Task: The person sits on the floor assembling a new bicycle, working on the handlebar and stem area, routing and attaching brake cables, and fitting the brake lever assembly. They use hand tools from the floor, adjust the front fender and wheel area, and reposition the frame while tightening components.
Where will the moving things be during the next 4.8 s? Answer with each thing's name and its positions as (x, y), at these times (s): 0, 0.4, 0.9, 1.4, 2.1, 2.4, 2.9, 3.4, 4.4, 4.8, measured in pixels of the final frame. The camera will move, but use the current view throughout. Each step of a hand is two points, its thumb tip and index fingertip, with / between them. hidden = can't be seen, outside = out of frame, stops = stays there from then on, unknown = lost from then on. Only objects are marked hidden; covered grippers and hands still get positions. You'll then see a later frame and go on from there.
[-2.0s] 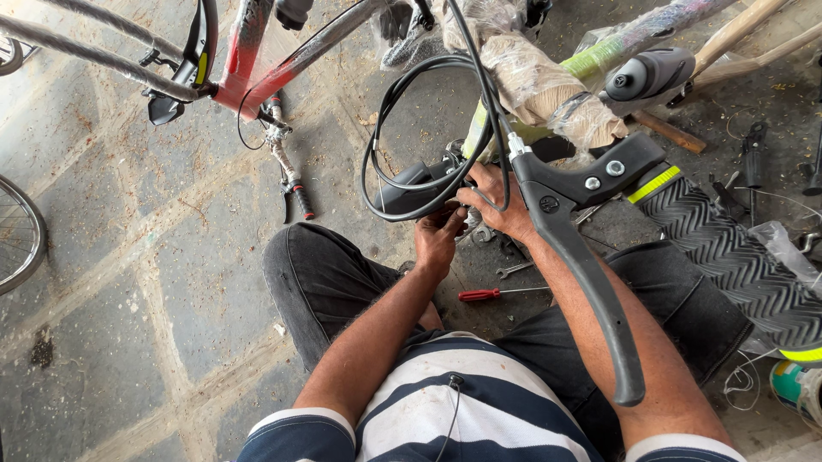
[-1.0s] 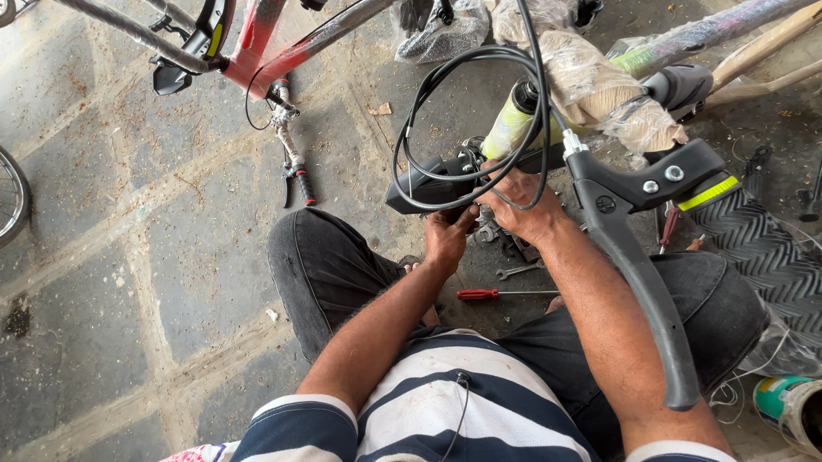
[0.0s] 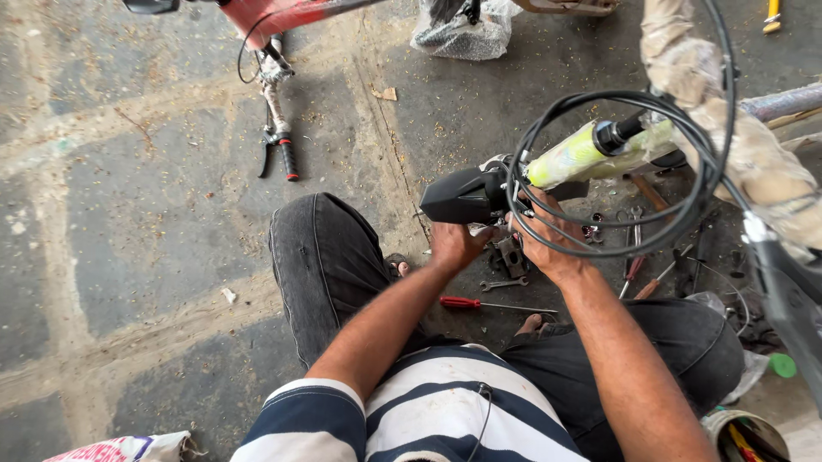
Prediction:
neon green and grey bicycle frame with handlebar, fork and fender: (636, 144) (637, 149) (636, 155) (636, 153) (649, 144) (655, 135) (660, 130) (662, 128) (631, 154) (633, 153)
small silver wrench: hidden hidden (555, 234) (520, 232) (516, 233) hidden hidden hidden (509, 249) (507, 236)
left hand: (501, 232)/(486, 202) (506, 238)/(488, 160) (501, 241)/(491, 171) (503, 242)/(495, 175) (499, 219)/(504, 192) (511, 210)/(507, 176) (507, 211)/(509, 171) (515, 198)/(524, 169) (502, 239)/(490, 168) (501, 241)/(495, 174)
right hand: (517, 226)/(511, 217) (523, 234)/(511, 219) (540, 223)/(549, 218) (525, 239)/(537, 230) (502, 220)/(517, 220) (499, 216)/(513, 213) (497, 212)/(501, 190) (502, 219)/(507, 206) (511, 259)/(518, 253) (495, 243)/(504, 242)

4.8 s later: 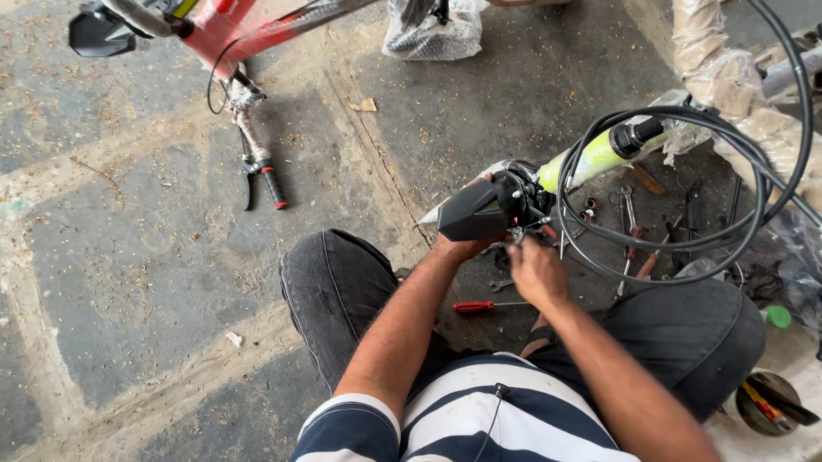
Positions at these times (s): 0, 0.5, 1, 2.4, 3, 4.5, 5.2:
neon green and grey bicycle frame with handlebar, fork and fender: (636, 141) (630, 145) (623, 151) (620, 155) (625, 150) (630, 152) (631, 146)
small silver wrench: (518, 237) (535, 235) (534, 234) (528, 236) (503, 264) (526, 253) (517, 249)
left hand: (513, 243)/(499, 178) (512, 246)/(497, 180) (513, 245)/(501, 183) (512, 247)/(503, 191) (511, 249)/(501, 189) (515, 246)/(505, 187) (511, 238)/(511, 190)
right hand: (508, 246)/(515, 244) (549, 237)/(560, 235) (547, 234)/(561, 227) (537, 237)/(542, 232) (501, 274)/(499, 267) (525, 268)/(526, 274) (510, 254)/(509, 258)

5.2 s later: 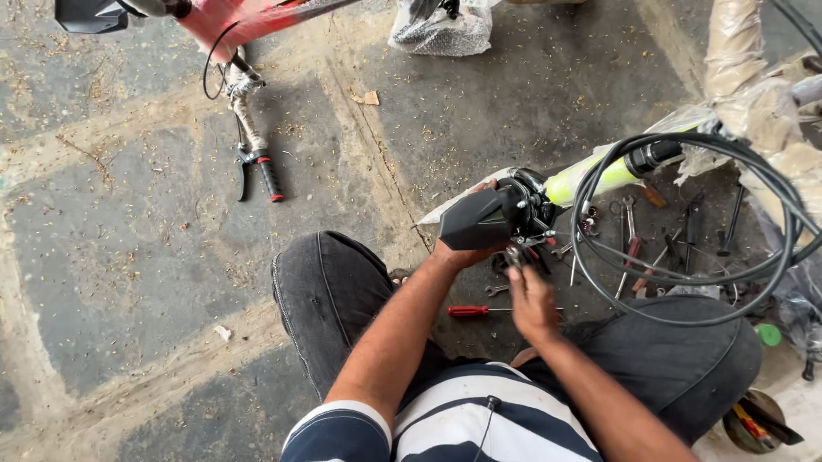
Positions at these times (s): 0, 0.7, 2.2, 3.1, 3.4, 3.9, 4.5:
neon green and grey bicycle frame with handlebar, fork and fender: (638, 160) (633, 163) (634, 161) (628, 121) (637, 122) (712, 85) outside
left hand: (510, 246)/(513, 197) (511, 252)/(503, 196) (514, 249)/(515, 204) (608, 13)/outside outside outside outside
right hand: (509, 263)/(507, 266) (517, 256)/(523, 264) (515, 256)/(514, 251) (760, 58)/(726, 81) (755, 40)/(745, 48) outside outside

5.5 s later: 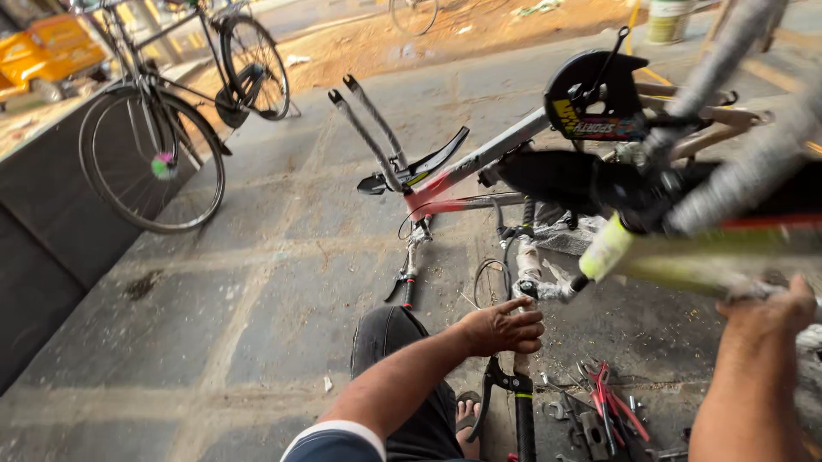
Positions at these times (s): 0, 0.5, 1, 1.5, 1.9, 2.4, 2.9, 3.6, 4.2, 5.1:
neon green and grey bicycle frame with handlebar, fork and fender: (668, 257) (648, 294) (619, 318) (613, 296) (625, 277) (642, 297) (653, 303) (617, 306) (630, 268) (594, 272)
left hand: (515, 339)/(542, 342) (532, 340)/(531, 336) (545, 256)/(519, 235) (507, 241)/(497, 225) (504, 246)/(499, 239) (485, 246)/(484, 241) (491, 240)/(492, 241) (473, 237)/(477, 249) (516, 246)/(503, 238) (555, 264)/(549, 261)
right hand: (807, 259)/(765, 251) (768, 279)/(750, 275) (707, 297)/(695, 296) outside (572, 456)/(582, 459) (611, 439)/(622, 443) (700, 451)/(720, 451) outside (605, 417)/(604, 414) (563, 378)/(557, 355)

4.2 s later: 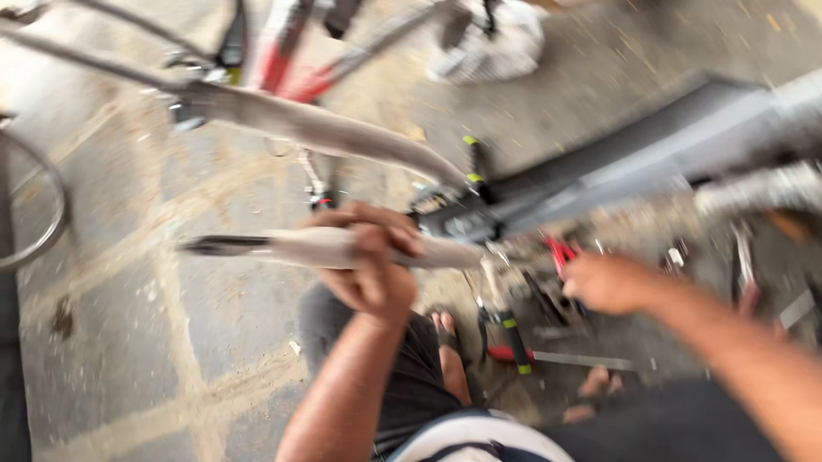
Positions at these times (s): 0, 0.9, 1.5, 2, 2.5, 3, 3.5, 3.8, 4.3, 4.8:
neon green and grey bicycle frame with handlebar, fork and fender: (565, 199) (511, 208) (554, 238) (566, 233) (560, 228) (549, 233) (606, 183) (611, 177) (623, 167) (626, 159)
small silver wrench: hidden hidden (541, 237) (545, 290) (550, 290) (532, 235) (524, 240) (541, 232) (541, 225) hidden
left hand: (367, 234)/(346, 217) (451, 205)/(441, 197) (439, 201)/(412, 186) (438, 196)/(413, 180) (438, 211)/(416, 187) (373, 241)/(379, 186) (470, 186)/(457, 158) (484, 202)/(468, 173) (482, 188)/(468, 163) (478, 188)/(466, 175)
right hand: (568, 290)/(567, 282) (516, 258)/(505, 233) (530, 244)/(540, 219) (513, 226)/(516, 245) (507, 231)/(511, 246) (519, 222)/(526, 207) (511, 226)/(520, 221) (527, 226)/(536, 216) (527, 218)/(544, 197) (523, 212)/(535, 197)

